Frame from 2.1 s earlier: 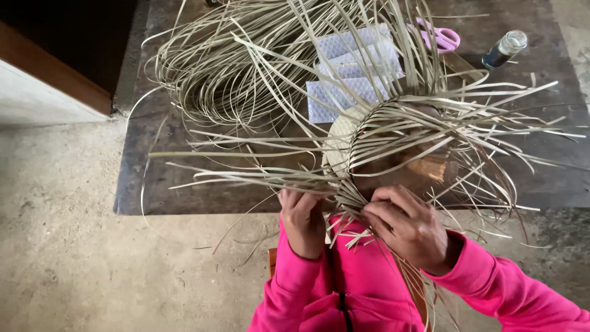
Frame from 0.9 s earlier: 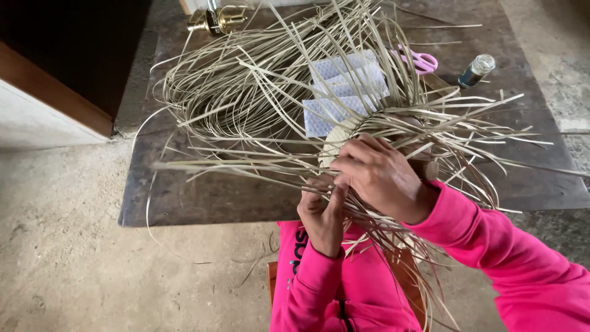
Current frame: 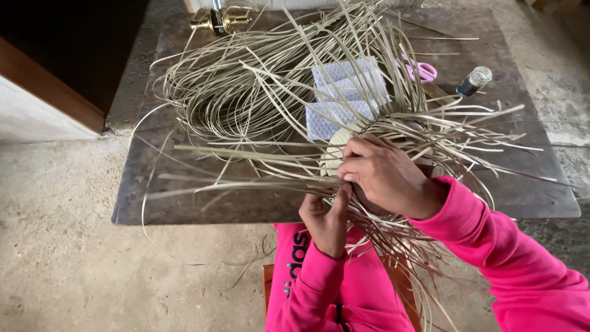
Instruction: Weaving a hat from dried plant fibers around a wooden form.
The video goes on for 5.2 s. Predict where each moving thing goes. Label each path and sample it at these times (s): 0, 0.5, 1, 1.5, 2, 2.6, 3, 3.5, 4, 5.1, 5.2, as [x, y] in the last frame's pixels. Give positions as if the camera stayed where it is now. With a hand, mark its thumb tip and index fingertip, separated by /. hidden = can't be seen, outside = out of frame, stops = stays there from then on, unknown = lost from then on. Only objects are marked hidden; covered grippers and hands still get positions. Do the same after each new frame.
left hand: [350, 186]/[341, 182] [343, 179]/[326, 202] [352, 172]/[339, 193] [331, 182]/[333, 183] [342, 199]/[337, 202] [337, 198]/[335, 203] [338, 198]/[344, 201] [340, 197]/[345, 205] [343, 196]/[346, 205] [339, 197]/[343, 199] [337, 197]/[342, 201]
right hand: [341, 174]/[348, 180] [337, 240]/[332, 235] [327, 241]/[329, 238] [330, 245]/[329, 240] [330, 243]/[339, 247] [368, 268]/[350, 258] [382, 201]/[376, 200] [352, 212]/[362, 198] [373, 187]/[370, 191] [357, 203]/[346, 203] [362, 208]/[350, 204]

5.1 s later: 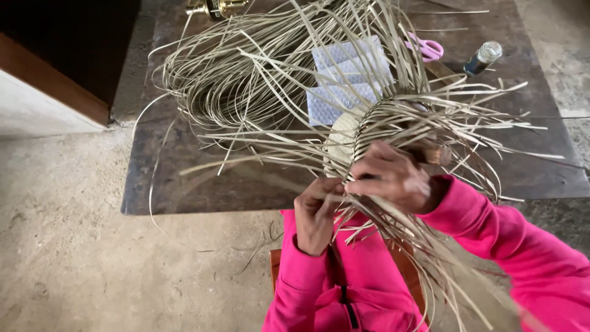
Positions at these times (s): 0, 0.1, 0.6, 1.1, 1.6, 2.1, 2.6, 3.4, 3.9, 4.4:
partly woven straw hat on wooden form: [380, 145] [380, 145] [380, 149] [381, 149] [388, 150] [392, 149] [396, 143] [401, 145] [395, 142] [392, 144]
left hand: [341, 185]/[345, 187] [339, 185]/[345, 188] [338, 187]/[342, 188] [341, 179]/[344, 185] [345, 176]/[348, 186] [342, 173]/[344, 184] [351, 172]/[351, 181] [352, 172]/[351, 183] [349, 167]/[348, 180] [345, 167]/[346, 176]
right hand: [359, 191]/[348, 190] [364, 195]/[353, 191] [323, 187]/[332, 171] [358, 188]/[353, 189] [336, 167]/[343, 164] [360, 181]/[368, 187] [344, 160]/[349, 164] [349, 165]/[361, 171] [374, 192]/[373, 178] [367, 184]/[368, 178]

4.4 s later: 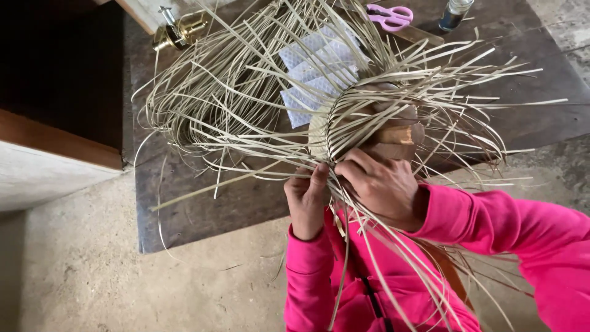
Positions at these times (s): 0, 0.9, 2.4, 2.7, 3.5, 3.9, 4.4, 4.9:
partly woven straw hat on wooden form: [361, 133] [358, 138] [373, 130] stops
left hand: [323, 166]/[326, 175] [323, 168]/[328, 177] [327, 170]/[329, 174] [328, 169]/[327, 171] [330, 161]/[336, 169] stops
right hand: [345, 179]/[342, 174] [336, 142]/[331, 150] [339, 155]/[337, 154] [325, 157]/[329, 158] [364, 169]/[356, 171] [354, 165]/[363, 165] [293, 116]/[302, 132] [328, 144]/[336, 151]

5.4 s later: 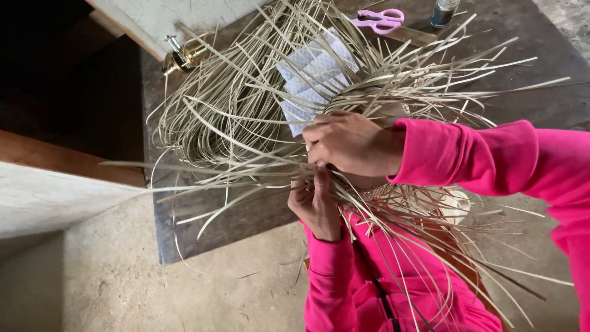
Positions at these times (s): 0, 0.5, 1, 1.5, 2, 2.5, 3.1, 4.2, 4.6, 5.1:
partly woven straw hat on wooden form: [358, 135] [352, 138] [351, 140] [343, 144] [340, 146] [339, 146] [342, 142] [342, 149] [342, 149] [340, 159]
left hand: [322, 163]/[324, 170] [315, 160]/[320, 167] [316, 173]/[321, 174] [314, 191]/[317, 188] [312, 190]/[308, 189] [316, 196]/[317, 197] [315, 197]/[317, 189] [322, 188]/[324, 186] [322, 189]/[323, 190] [315, 194]/[319, 196]
right hand: [319, 161]/[319, 160] [323, 221]/[334, 222] [336, 264]/[342, 259] [334, 208]/[334, 212] [337, 198]/[337, 203] [338, 196]/[335, 202] [349, 194]/[336, 199] [356, 181]/[346, 175] [335, 183]/[320, 175] [307, 202]/[312, 185]

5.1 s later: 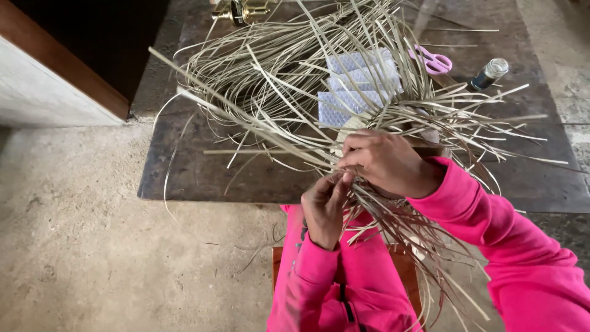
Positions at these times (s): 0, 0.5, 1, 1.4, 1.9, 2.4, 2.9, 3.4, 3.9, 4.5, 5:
partly woven straw hat on wooden form: [387, 153] [385, 150] [391, 148] [397, 148] [404, 145] [407, 144] [409, 143] [416, 147] [411, 147] [417, 147] [417, 145]
left hand: [352, 175]/[352, 179] [351, 176]/[354, 177] [343, 177]/[345, 180] [347, 169]/[350, 174] [355, 168]/[357, 181] [355, 163]/[359, 171] [363, 163]/[361, 174] [360, 160]/[362, 173] [358, 157]/[359, 164] [369, 157]/[362, 168] [374, 154]/[369, 165]
right hand: [339, 180]/[346, 167] [387, 193]/[355, 181] [332, 157]/[345, 158] [359, 174]/[353, 174] [341, 158]/[361, 152] [349, 163]/[351, 161] [352, 152]/[361, 156] [372, 161]/[371, 160] [369, 148]/[369, 150] [359, 139]/[364, 139] [392, 154]/[386, 148]

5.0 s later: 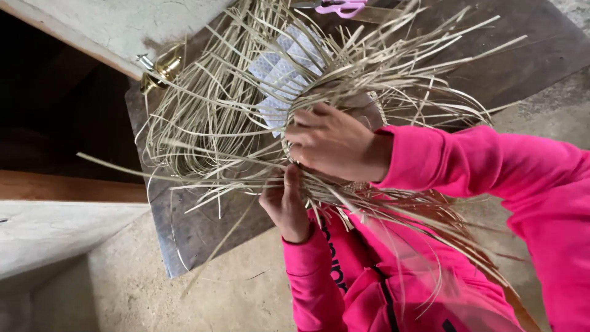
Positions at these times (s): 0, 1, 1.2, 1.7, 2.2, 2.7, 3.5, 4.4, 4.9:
partly woven straw hat on wooden form: [332, 131] [330, 135] [331, 133] [329, 138] [312, 145] [307, 145] [307, 145] [304, 154] [308, 154]
left hand: [296, 164]/[300, 175] [291, 166]/[295, 172] [289, 173]/[295, 182] [286, 167]/[287, 176] [288, 198]/[288, 189] [295, 197]/[289, 195] [291, 197]/[297, 195] [279, 197]/[285, 193] [285, 196]/[293, 199]
right hand: [314, 152]/[304, 151] [286, 169]/[294, 166] [284, 189]/[290, 191] [303, 238]/[312, 239] [297, 244]/[296, 242] [295, 197]/[300, 194] [295, 197]/[298, 196] [263, 197]/[270, 187] [294, 196]/[285, 196]

